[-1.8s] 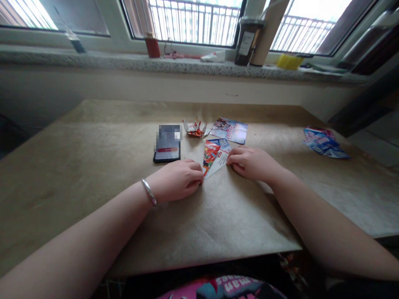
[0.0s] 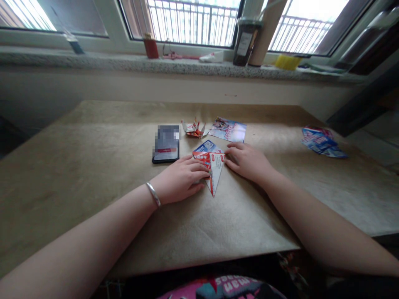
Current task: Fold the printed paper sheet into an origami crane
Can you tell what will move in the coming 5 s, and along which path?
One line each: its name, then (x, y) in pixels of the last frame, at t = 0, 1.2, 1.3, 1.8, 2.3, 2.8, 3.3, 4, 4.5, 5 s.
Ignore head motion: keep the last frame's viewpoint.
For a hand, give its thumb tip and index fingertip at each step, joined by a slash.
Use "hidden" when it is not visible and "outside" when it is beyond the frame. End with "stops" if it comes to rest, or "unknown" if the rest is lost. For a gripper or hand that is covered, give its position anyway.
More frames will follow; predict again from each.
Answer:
left hand: (204, 185)/(212, 178) (202, 184)/(213, 178) (203, 184)/(213, 178) (206, 186)/(216, 174) (207, 186)/(213, 174) (203, 176)/(201, 174) (203, 182)/(216, 176) (206, 187)/(216, 175) (206, 188)/(222, 179) (205, 189)/(217, 179)
right hand: (226, 160)/(226, 155) (227, 154)/(224, 153) (230, 150)/(225, 154) (228, 164)/(227, 160) (226, 173)/(220, 154) (225, 174)/(222, 153) (226, 174)/(224, 148) (229, 176)/(221, 160) (227, 173)/(224, 170) (225, 172)/(223, 172)

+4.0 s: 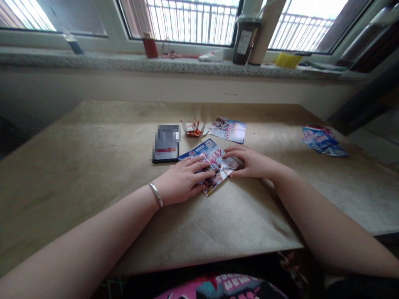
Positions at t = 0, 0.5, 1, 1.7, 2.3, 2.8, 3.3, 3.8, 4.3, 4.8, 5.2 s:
left hand: (206, 186)/(217, 175) (206, 187)/(222, 179) (205, 188)/(218, 179) (208, 186)/(216, 181) (209, 199)/(222, 186) (209, 199)/(222, 185) (209, 199)/(220, 179) (209, 199)/(216, 173) (210, 197)/(216, 173) (210, 192)/(211, 164) (209, 188)/(212, 157)
right hand: (229, 176)/(222, 159) (227, 172)/(224, 169) (225, 171)/(223, 171) (224, 165)/(225, 167) (228, 159)/(225, 157) (228, 155)/(226, 153) (228, 155)/(226, 155) (225, 157)/(229, 157) (222, 162)/(228, 160) (223, 163)/(221, 159) (222, 162)/(219, 155)

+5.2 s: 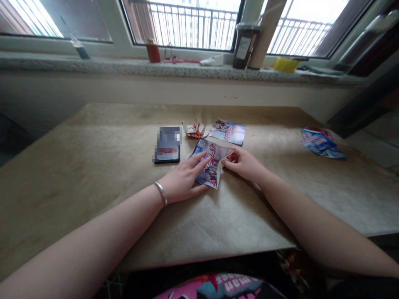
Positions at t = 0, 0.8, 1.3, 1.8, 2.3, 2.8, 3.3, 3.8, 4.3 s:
creased colorful printed paper: (209, 163) (208, 163) (209, 162) (211, 161) (207, 160) (209, 156) (212, 156) stops
left hand: (208, 188)/(211, 158) (205, 183)/(208, 171) (208, 176)/(212, 147) (215, 176)/(215, 139) (214, 163)/(208, 158) (214, 159)/(211, 154) (214, 160)/(216, 157) (215, 158)/(212, 154) (211, 157)/(211, 156)
right hand: (221, 163)/(218, 156) (218, 165)/(217, 163) (217, 162)/(216, 160) (218, 165)/(217, 165) (220, 163)/(216, 158) (222, 159)/(220, 157) (221, 158)/(220, 157) (225, 158)/(221, 160) (226, 158)/(223, 157)

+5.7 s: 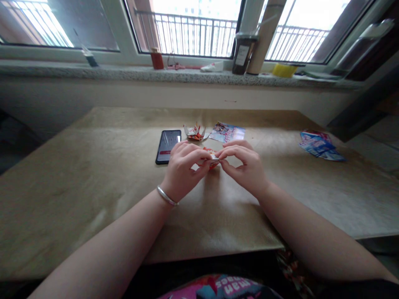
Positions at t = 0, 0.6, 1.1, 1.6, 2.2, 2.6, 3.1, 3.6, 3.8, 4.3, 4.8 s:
creased colorful printed paper: (211, 158) (211, 154) (213, 154) (213, 153) (212, 153) (212, 154) (211, 155) (213, 152) (213, 151) (215, 146) (213, 147)
left hand: (213, 160)/(211, 161) (213, 162)/(213, 163) (213, 163)/(211, 165) (214, 164)/(211, 166) (213, 162)/(210, 165) (213, 162)/(209, 164) (215, 163)/(209, 164) (210, 160)/(208, 158) (209, 159)/(206, 158) (198, 147)/(200, 143) (198, 150)/(197, 147)
right hand: (221, 160)/(219, 162) (217, 163)/(216, 164) (218, 164)/(217, 165) (219, 163)/(218, 166) (221, 163)/(219, 165) (222, 162)/(220, 163) (222, 161)/(221, 162) (225, 158)/(224, 160) (225, 158)/(224, 160) (229, 155)/(229, 158) (220, 161)/(220, 163)

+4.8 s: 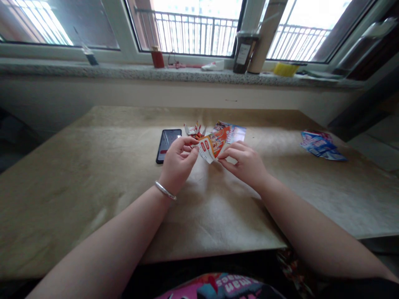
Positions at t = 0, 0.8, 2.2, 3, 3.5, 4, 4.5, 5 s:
creased colorful printed paper: (214, 145) (212, 152) (211, 163) (209, 162) (207, 161) (207, 160) stops
left hand: (199, 148)/(197, 145) (202, 153)/(205, 148) (210, 177)/(208, 180) (210, 179)/(209, 181) (211, 182)/(213, 184) (211, 181)/(216, 180) (212, 181)/(216, 181) (212, 184)/(219, 180)
right hand: (221, 159)/(220, 161) (219, 161)/(221, 162) (226, 176)/(219, 172) (226, 175)/(218, 172) (223, 169)/(219, 170) (223, 162)/(219, 165) (225, 157)/(224, 159) (226, 155)/(224, 156)

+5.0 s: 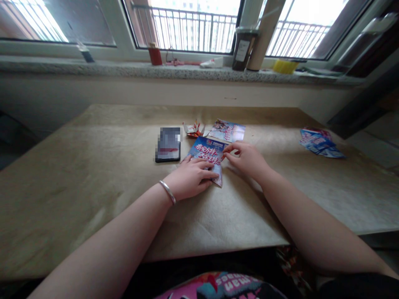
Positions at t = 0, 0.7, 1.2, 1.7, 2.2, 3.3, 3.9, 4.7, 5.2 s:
left hand: (211, 183)/(219, 179) (211, 183)/(216, 169) (211, 182)/(214, 164) (209, 178)/(207, 146) (210, 171)/(213, 140) (215, 161)/(211, 154) (212, 158)/(210, 154) (212, 158)/(213, 159) (211, 159)/(212, 158)
right hand: (226, 154)/(223, 154) (224, 157)/(223, 146) (225, 159)/(224, 157) (224, 157)/(223, 153) (219, 162)/(216, 161) (219, 159)/(217, 157) stops

